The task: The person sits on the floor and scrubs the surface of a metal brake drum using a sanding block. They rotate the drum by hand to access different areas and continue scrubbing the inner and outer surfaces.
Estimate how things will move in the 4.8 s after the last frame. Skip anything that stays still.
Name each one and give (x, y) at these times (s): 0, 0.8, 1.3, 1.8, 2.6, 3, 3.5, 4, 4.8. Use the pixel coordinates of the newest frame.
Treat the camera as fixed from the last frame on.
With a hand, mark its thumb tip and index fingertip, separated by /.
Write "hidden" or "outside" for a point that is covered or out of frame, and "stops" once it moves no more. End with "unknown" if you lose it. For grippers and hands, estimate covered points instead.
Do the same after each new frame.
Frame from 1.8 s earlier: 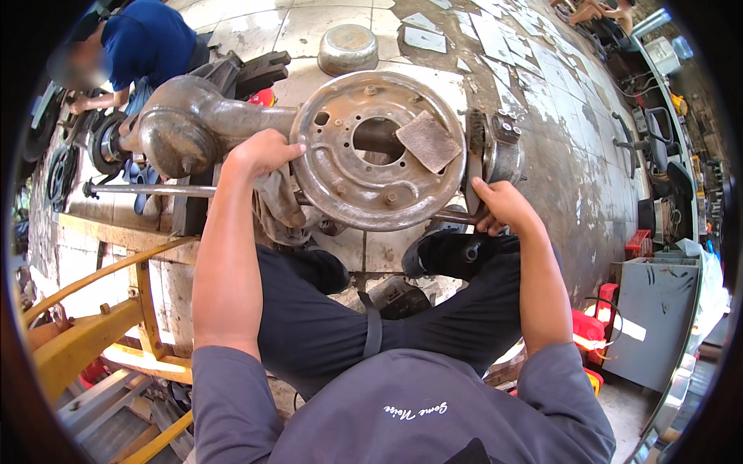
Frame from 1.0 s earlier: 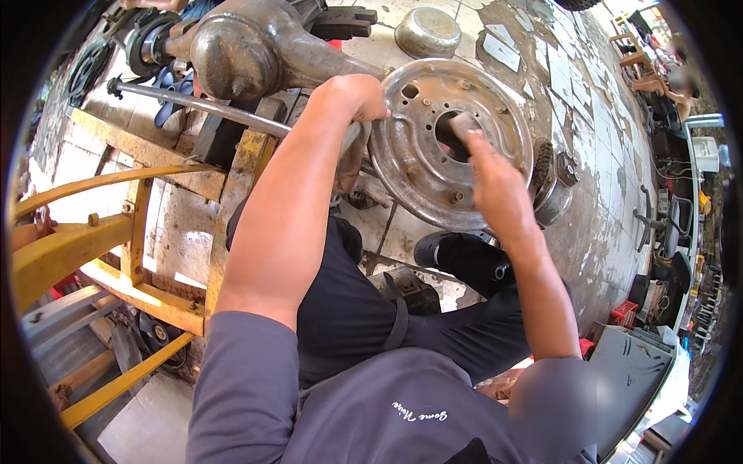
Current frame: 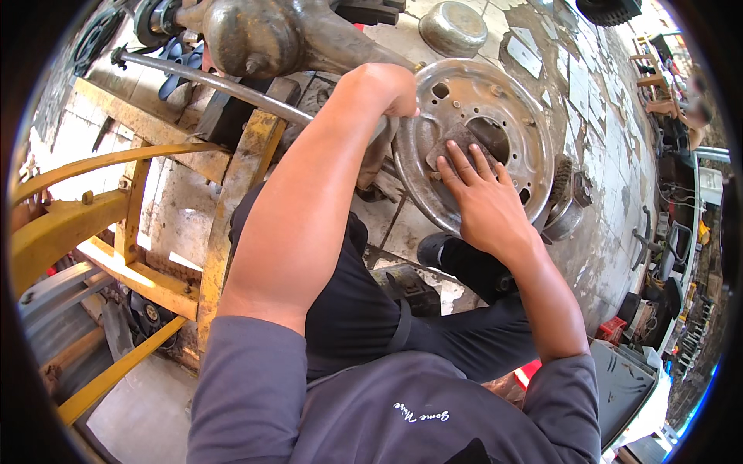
brown sanding pad: (450, 150) (443, 122) (448, 120) (463, 134) (456, 126) (459, 126) (453, 144) (449, 156) (441, 135)
left hand: (417, 116)/(382, 107) (416, 113)/(381, 101) (412, 115)/(388, 101) (415, 116)/(384, 101) (418, 115)/(393, 99) (419, 116)/(392, 100) (418, 115)/(392, 100) (417, 116)/(390, 104) (416, 117)/(397, 101)
right hand: (464, 193)/(443, 153) (458, 175)/(437, 136) (464, 170)/(446, 127) (472, 178)/(463, 143) (460, 155)/(456, 136) (464, 142)/(464, 125) (454, 146)/(461, 118) (444, 151)/(452, 140) (439, 139)/(447, 132)

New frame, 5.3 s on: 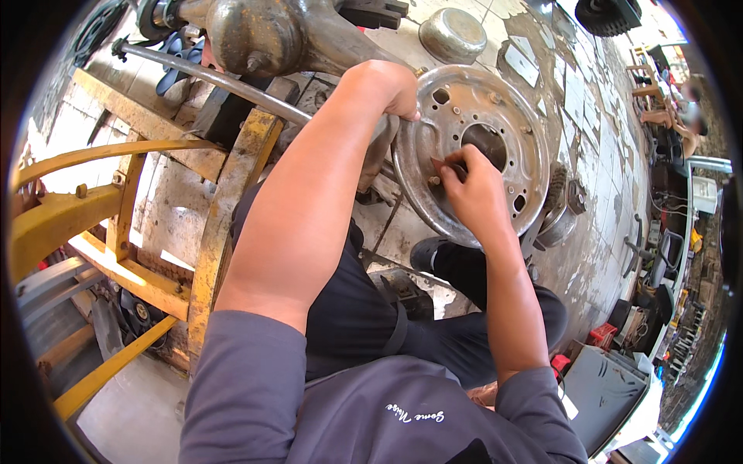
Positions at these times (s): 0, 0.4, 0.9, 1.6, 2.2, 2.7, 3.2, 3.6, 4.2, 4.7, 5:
brown sanding pad: (448, 169) (448, 150) (443, 140) stops
left hand: (416, 119)/(384, 106) (417, 121)/(385, 108) (418, 119)/(391, 105) (404, 114)/(391, 105) (407, 115)/(387, 107) (406, 116)/(387, 107) (397, 121)/(386, 110) (405, 120)/(388, 109) stops
right hand: (448, 165)/(453, 158) (441, 153)/(444, 137) (431, 155)/(436, 133) (426, 159)/(435, 126) (426, 160)/(436, 129) (422, 161)/(435, 131) (424, 161)/(436, 133) (428, 157)/(437, 133) stops

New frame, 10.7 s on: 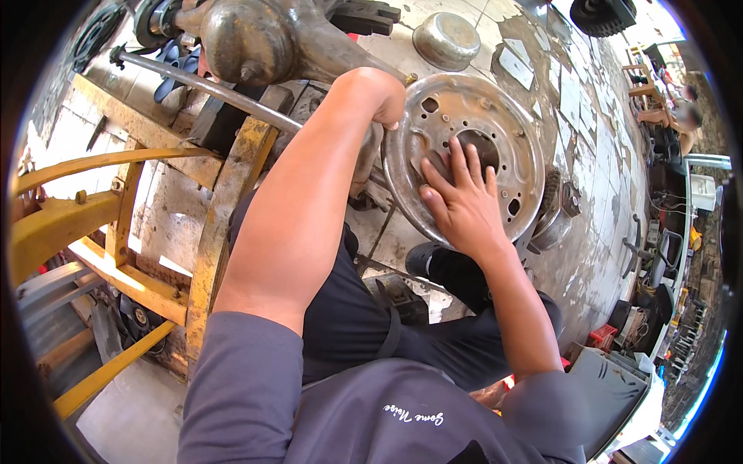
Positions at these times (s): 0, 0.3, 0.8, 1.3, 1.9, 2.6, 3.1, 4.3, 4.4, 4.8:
brown sanding pad: (437, 166) (431, 160) (426, 132) (419, 143) (417, 140) (418, 134) (418, 149) (422, 132) (422, 132) (419, 144)
right hand: (422, 188)/(427, 162) (418, 183)/(429, 155) (413, 159)/(424, 132) (409, 170)/(415, 143) (403, 168)/(412, 143) (396, 162)/(413, 135) (399, 169)/(414, 143) (405, 157)/(413, 138) (406, 157)/(413, 137) (404, 166)/(413, 144)

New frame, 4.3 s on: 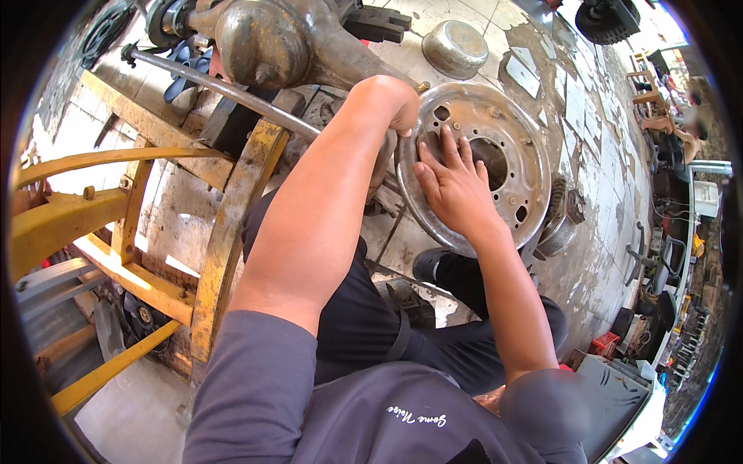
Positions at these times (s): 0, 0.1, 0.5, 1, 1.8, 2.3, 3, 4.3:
brown sanding pad: (432, 145) (432, 145) (430, 157) (435, 160) (441, 142) (439, 153) (444, 156) (449, 160)
right hand: (416, 169)/(423, 150) (417, 169)/(423, 149) (415, 178)/(423, 156) (404, 192)/(426, 157) (406, 182)/(423, 156) (406, 185)/(427, 142) (402, 190)/(424, 144) (417, 183)/(427, 140)

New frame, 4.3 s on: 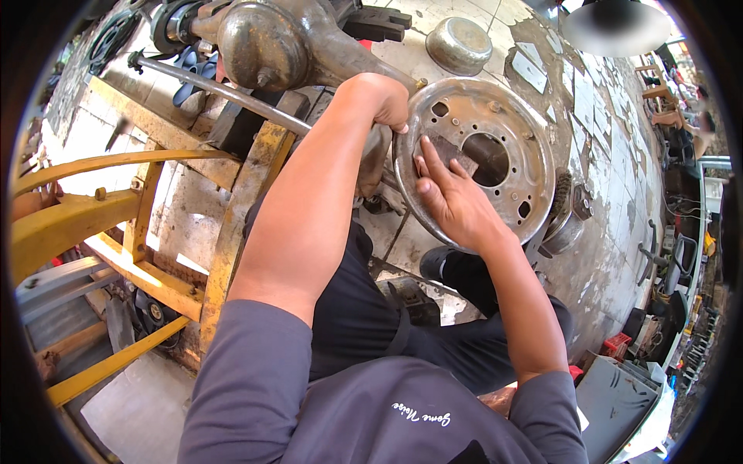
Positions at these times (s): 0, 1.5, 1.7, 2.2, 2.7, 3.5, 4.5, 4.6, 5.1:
brown sanding pad: (449, 155) (450, 157) (446, 147) (449, 153) (447, 137) (446, 150) (449, 152) (451, 152) (443, 152)
right hand: (417, 179)/(428, 136) (418, 179)/(423, 142) (418, 177)/(423, 140) (418, 180)/(423, 145) (409, 176)/(417, 134) (418, 179)/(424, 139) (411, 180)/(425, 150) (414, 177)/(425, 148) (413, 188)/(424, 155)

